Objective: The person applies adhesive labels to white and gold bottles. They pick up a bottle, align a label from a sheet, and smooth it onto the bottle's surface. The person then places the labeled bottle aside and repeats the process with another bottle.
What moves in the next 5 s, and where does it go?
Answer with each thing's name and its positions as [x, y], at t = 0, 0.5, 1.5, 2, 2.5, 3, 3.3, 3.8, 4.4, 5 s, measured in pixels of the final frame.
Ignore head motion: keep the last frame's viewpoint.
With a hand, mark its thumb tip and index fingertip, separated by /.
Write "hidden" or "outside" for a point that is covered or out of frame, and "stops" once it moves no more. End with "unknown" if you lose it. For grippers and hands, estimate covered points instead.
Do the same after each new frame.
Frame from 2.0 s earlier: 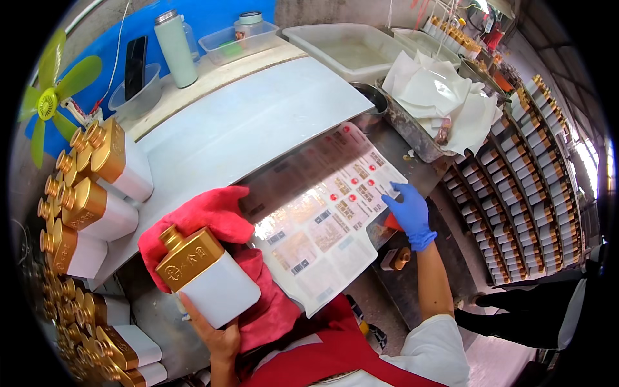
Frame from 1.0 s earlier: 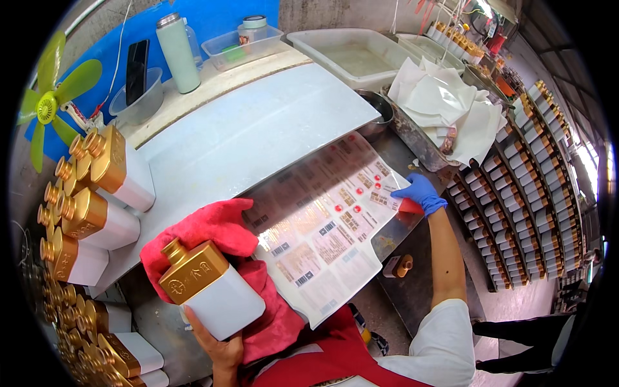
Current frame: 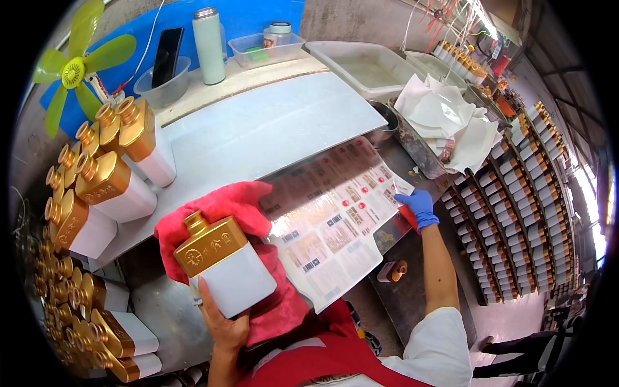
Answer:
clear printed label: [399, 188] [404, 190] [269, 278] [237, 284] stops
red squeegee card: [408, 216] [412, 217] [336, 300] [289, 291] hidden hidden hidden [300, 293] [276, 290] hidden
left hand: [248, 301]/[201, 279] [252, 298]/[199, 279] [251, 325]/[193, 274] [238, 286]/[189, 257] [247, 282]/[188, 256] [239, 283]/[187, 256] [242, 290]/[187, 260] [229, 283]/[179, 260] [225, 277]/[177, 257] [242, 269]/[189, 235]
right hand: [401, 195]/[406, 198] [412, 203]/[416, 202] [296, 283]/[300, 275] [250, 273]/[258, 266] [252, 270]/[260, 264] [257, 289]/[267, 277] [260, 288]/[269, 283] [265, 278]/[268, 244] [245, 277]/[250, 230] [254, 287]/[248, 229]

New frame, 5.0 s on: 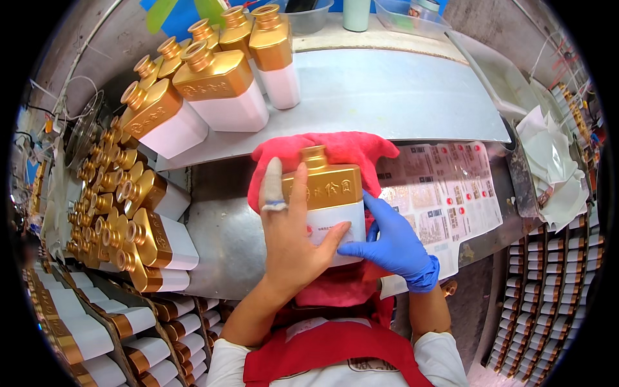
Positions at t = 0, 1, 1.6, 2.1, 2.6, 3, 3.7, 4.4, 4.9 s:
red squeegee card: hidden [373, 236] [398, 224] [395, 230] [400, 251] [375, 274] [395, 257] hidden hidden
left hand: [338, 225]/[301, 167] [336, 241]/[308, 176] [340, 225]/[311, 166] [331, 219]/[301, 162] [276, 219]/[267, 182] [321, 240]/[279, 195] [301, 224]/[272, 182] [311, 228]/[275, 184] [307, 233]/[274, 189]
right hand: [340, 248]/[358, 186] [370, 235]/[369, 210] [397, 220]/[398, 199] [392, 226]/[392, 204] [389, 218]/[388, 227] [357, 241]/[367, 209] [393, 215]/[382, 204] [346, 243]/[363, 208] [347, 241]/[364, 209]

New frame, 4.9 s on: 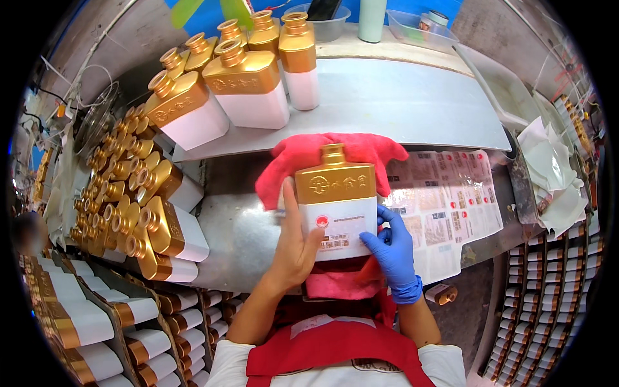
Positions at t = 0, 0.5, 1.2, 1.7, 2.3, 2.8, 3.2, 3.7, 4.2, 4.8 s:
red squeegee card: hidden hidden hidden hidden [388, 262] [386, 263] [384, 264] [407, 235] [361, 233] [361, 231]
left hand: [322, 226]/[294, 183] [326, 240]/[333, 205] [329, 240]/[342, 213] [343, 247]/[360, 226] [357, 267]/[363, 234] [327, 243]/[335, 217] [324, 239]/[330, 211] [324, 245]/[324, 205] [329, 259]/[321, 203] [336, 265]/[308, 206]
right hand: [358, 236]/[374, 207] [358, 239]/[374, 208] [358, 242]/[372, 211] [361, 236]/[372, 209] [374, 231]/[380, 202] [359, 227]/[371, 203] [373, 223]/[371, 205] [409, 242]/[411, 208] [361, 243]/[363, 208] [361, 241]/[364, 207]

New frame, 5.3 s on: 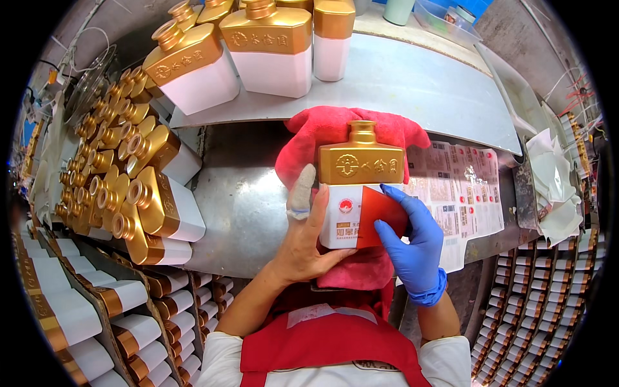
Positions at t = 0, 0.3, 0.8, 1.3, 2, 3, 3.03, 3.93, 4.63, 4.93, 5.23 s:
red squeegee card: [381, 217] [381, 216] [379, 217] [424, 223] [339, 260] [381, 258] [381, 266] [391, 138] [422, 237] [393, 256] [412, 242]
right hand: [380, 228]/[389, 191] [380, 225]/[389, 189] [379, 224]/[389, 189] [422, 227]/[438, 200] [359, 273]/[351, 263] [389, 277]/[380, 276] [389, 278]/[382, 276] [378, 154]/[386, 132] [426, 214]/[419, 212] [377, 228]/[390, 228] [401, 215]/[401, 218]

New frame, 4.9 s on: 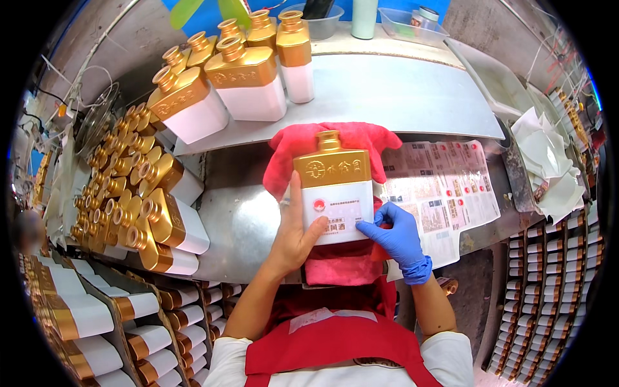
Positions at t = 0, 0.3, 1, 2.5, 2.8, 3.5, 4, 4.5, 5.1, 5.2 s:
red squeegee card: [380, 252] [399, 238] [336, 247] [359, 214] [360, 214] [359, 213] [356, 213] stops
left hand: [324, 220]/[294, 175] [324, 217]/[293, 170] [307, 203]/[291, 164] [333, 250]/[304, 205] stops
right hand: [360, 226]/[375, 226] [384, 213]/[386, 217] [356, 255]/[338, 250] [361, 228]/[375, 197] [361, 227]/[375, 197] [361, 225]/[372, 195] [359, 223]/[370, 193] stops

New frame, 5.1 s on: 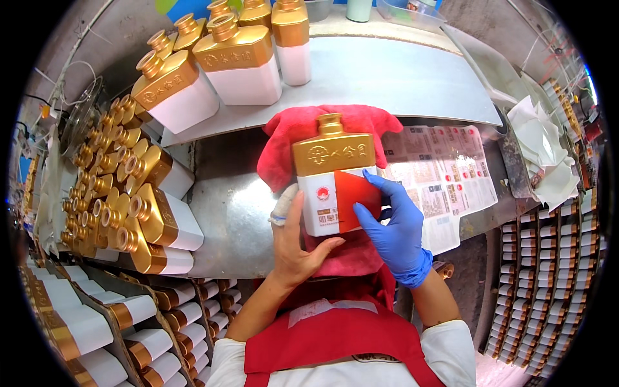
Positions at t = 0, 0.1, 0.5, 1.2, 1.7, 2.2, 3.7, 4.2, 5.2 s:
white and gold bottle: [337, 183] [337, 183] [336, 182] [334, 183] [331, 183] [333, 185] [434, 302] [434, 292] [466, 300]
red squeegee card: [356, 200] [357, 200] [356, 200] [403, 214] [388, 180] [396, 219] [429, 309] hidden hidden
left hand: [338, 242]/[301, 194] [338, 242]/[300, 194] [338, 241]/[300, 194] [315, 209]/[312, 172] [303, 203]/[298, 167] [308, 238]/[276, 186] [217, 204]/[206, 182] [172, 231]/[136, 220] [139, 196]/[129, 191]
right hand: [360, 210]/[370, 178] [360, 210]/[370, 179] [360, 205]/[370, 175] [404, 191]/[396, 186] [388, 193]/[391, 169] [401, 219]/[393, 203] [440, 303]/[438, 305] [442, 292]/[438, 291] [403, 288]/[402, 280]

